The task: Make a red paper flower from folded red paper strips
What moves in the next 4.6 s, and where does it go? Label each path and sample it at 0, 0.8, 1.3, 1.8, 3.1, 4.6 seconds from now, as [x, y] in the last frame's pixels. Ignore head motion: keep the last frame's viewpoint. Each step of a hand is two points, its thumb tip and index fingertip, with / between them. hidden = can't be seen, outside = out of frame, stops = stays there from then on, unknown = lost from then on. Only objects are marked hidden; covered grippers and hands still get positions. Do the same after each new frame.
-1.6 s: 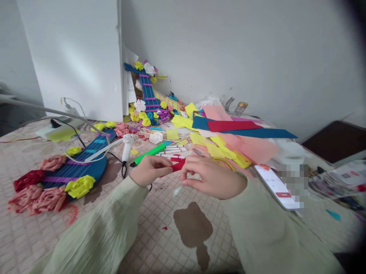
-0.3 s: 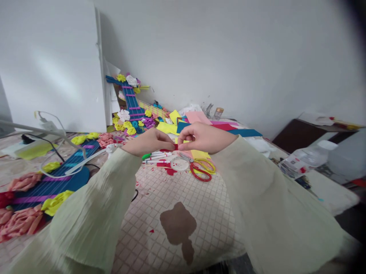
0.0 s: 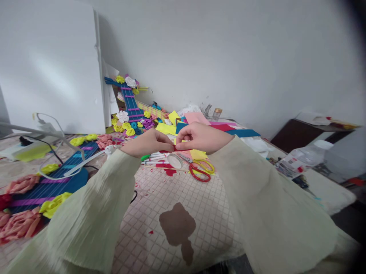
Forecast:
white spool of clear thread: [174, 161] [173, 163] [174, 165] [174, 165] [169, 160] [179, 167]
right hand: [179, 148]/[179, 150] [179, 148]/[179, 149] [178, 148]/[179, 150] [177, 149]/[178, 150] [172, 155]/[170, 144] [170, 153]/[168, 152]

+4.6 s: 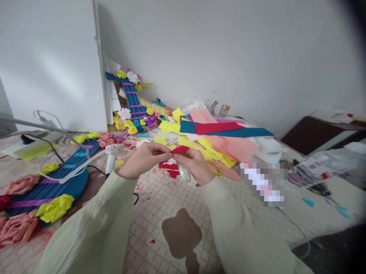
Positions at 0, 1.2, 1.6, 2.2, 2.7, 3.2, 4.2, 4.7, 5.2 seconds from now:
folded red paper strip: [177, 151] [170, 154] [168, 152] [173, 151] [178, 154] [182, 158] [185, 158] [184, 158] [182, 155]
white spool of clear thread: [184, 172] [175, 165] [176, 168] [179, 163] [186, 166] [187, 167] hidden hidden hidden
left hand: [172, 155]/[173, 158] [169, 150]/[171, 154] [167, 150]/[169, 154] [174, 150]/[173, 154] [179, 152]/[179, 155] [182, 155]/[182, 157] [186, 157]/[184, 159] [183, 155]/[184, 159] [182, 155]/[182, 159]
right hand: [174, 156]/[172, 153] [169, 166]/[169, 161] [177, 157]/[170, 161] [179, 160]/[176, 160] [183, 158]/[183, 163] [184, 159]/[184, 163] [185, 161]/[182, 161] stops

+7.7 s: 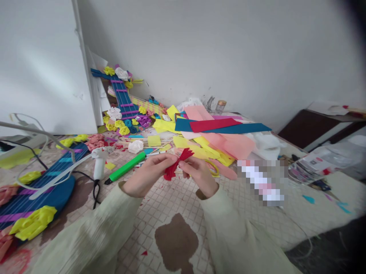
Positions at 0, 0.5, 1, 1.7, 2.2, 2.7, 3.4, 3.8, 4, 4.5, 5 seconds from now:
folded red paper strip: [178, 161] [174, 155] [173, 154] [167, 156] [164, 156] [164, 158] [169, 165] [170, 165] [170, 166] [167, 157] [174, 158]
white spool of clear thread: hidden [176, 166] [175, 170] [162, 171] [159, 173] [158, 175] [163, 179] [165, 179] [164, 179] [176, 202] [176, 202]
red and yellow scissors: [212, 168] [212, 168] [212, 168] [197, 170] [198, 168] [210, 167] [198, 170] [195, 170] [195, 170] [199, 172] [190, 187]
left hand: [177, 159]/[178, 163] [171, 156]/[172, 161] [170, 155]/[170, 158] [162, 155]/[163, 159] [159, 157]/[159, 161] [159, 158]/[160, 162] [165, 163]/[166, 167] [166, 164]/[166, 169] [167, 164]/[166, 169] [163, 157]/[163, 163] [172, 157]/[172, 163]
right hand: [179, 163]/[178, 167] [176, 166]/[172, 166] [170, 167]/[172, 174] [199, 173]/[200, 164] [200, 170]/[201, 162] [215, 182]/[212, 159] [205, 176]/[200, 161] [204, 179]/[199, 161] [203, 182]/[201, 163] [202, 180]/[204, 167] [186, 169]/[185, 164]

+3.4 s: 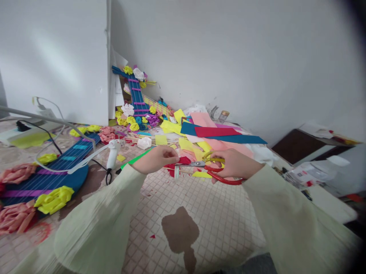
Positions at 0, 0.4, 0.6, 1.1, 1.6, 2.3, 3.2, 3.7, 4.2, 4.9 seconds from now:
folded red paper strip: [182, 161] [183, 161] [182, 162] [180, 154] [188, 155] [190, 157] [186, 152] [188, 151] [192, 152] [200, 155]
white spool of clear thread: [177, 172] [178, 172] [177, 172] [187, 193] stops
red and yellow scissors: [209, 167] [208, 166] [208, 166] [208, 170] [210, 176] stops
left hand: [180, 159]/[178, 163] [180, 160]/[178, 164] [180, 160]/[178, 164] [178, 154]/[175, 159] [187, 154]/[185, 159] [190, 156]/[189, 162] [185, 151]/[184, 156] [186, 151]/[185, 156] [191, 152]/[190, 156] [197, 159]/[197, 159]
right hand: [212, 175]/[207, 162] [210, 176]/[206, 162] [209, 179]/[207, 164] [206, 179]/[208, 168] [196, 167]/[194, 162] [194, 162]/[191, 163] unknown

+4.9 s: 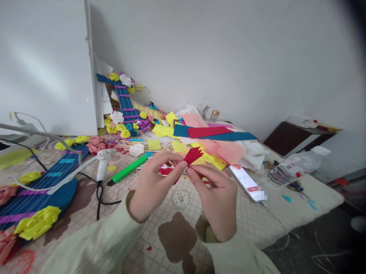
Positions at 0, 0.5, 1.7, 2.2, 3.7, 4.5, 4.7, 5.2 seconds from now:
folded red paper strip: [188, 160] [186, 165] [211, 187] hidden hidden hidden hidden hidden
white spool of clear thread: [181, 199] [181, 199] [198, 203] [190, 182] [184, 189] [176, 179] [177, 179] [178, 182]
left hand: [185, 165]/[186, 164] [185, 164]/[186, 166] [195, 210]/[199, 203] [191, 185]/[192, 175] [192, 182]/[187, 157] [192, 186]/[187, 166] [191, 188]/[192, 168] [184, 190]/[194, 174]
right hand: [193, 170]/[187, 168] [191, 170]/[188, 170] [211, 207]/[211, 196] [200, 201]/[202, 171] [199, 179]/[194, 179] [200, 183]/[200, 185] [200, 181]/[199, 184] [196, 180]/[196, 185]

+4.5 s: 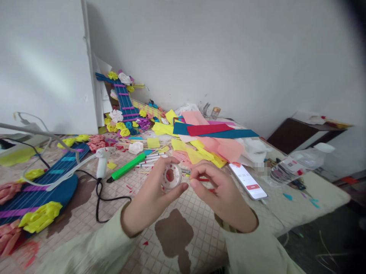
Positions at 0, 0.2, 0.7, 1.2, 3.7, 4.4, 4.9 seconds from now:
folded red paper strip: hidden hidden hidden hidden [164, 187] [160, 171] [156, 177]
white spool of clear thread: [172, 177] [172, 177] [173, 180] [175, 182] [175, 156] stops
left hand: [185, 183]/[181, 164] [184, 185]/[185, 166] [178, 187]/[187, 171] [178, 189]/[190, 176] [112, 244]/[122, 224] [159, 170]/[158, 174] [154, 173]/[152, 171]
right hand: [193, 181]/[193, 183] [193, 178]/[192, 181] [189, 177]/[189, 182] [188, 179]/[188, 184] [166, 185]/[161, 185] [163, 178]/[161, 176] [162, 185]/[158, 178]

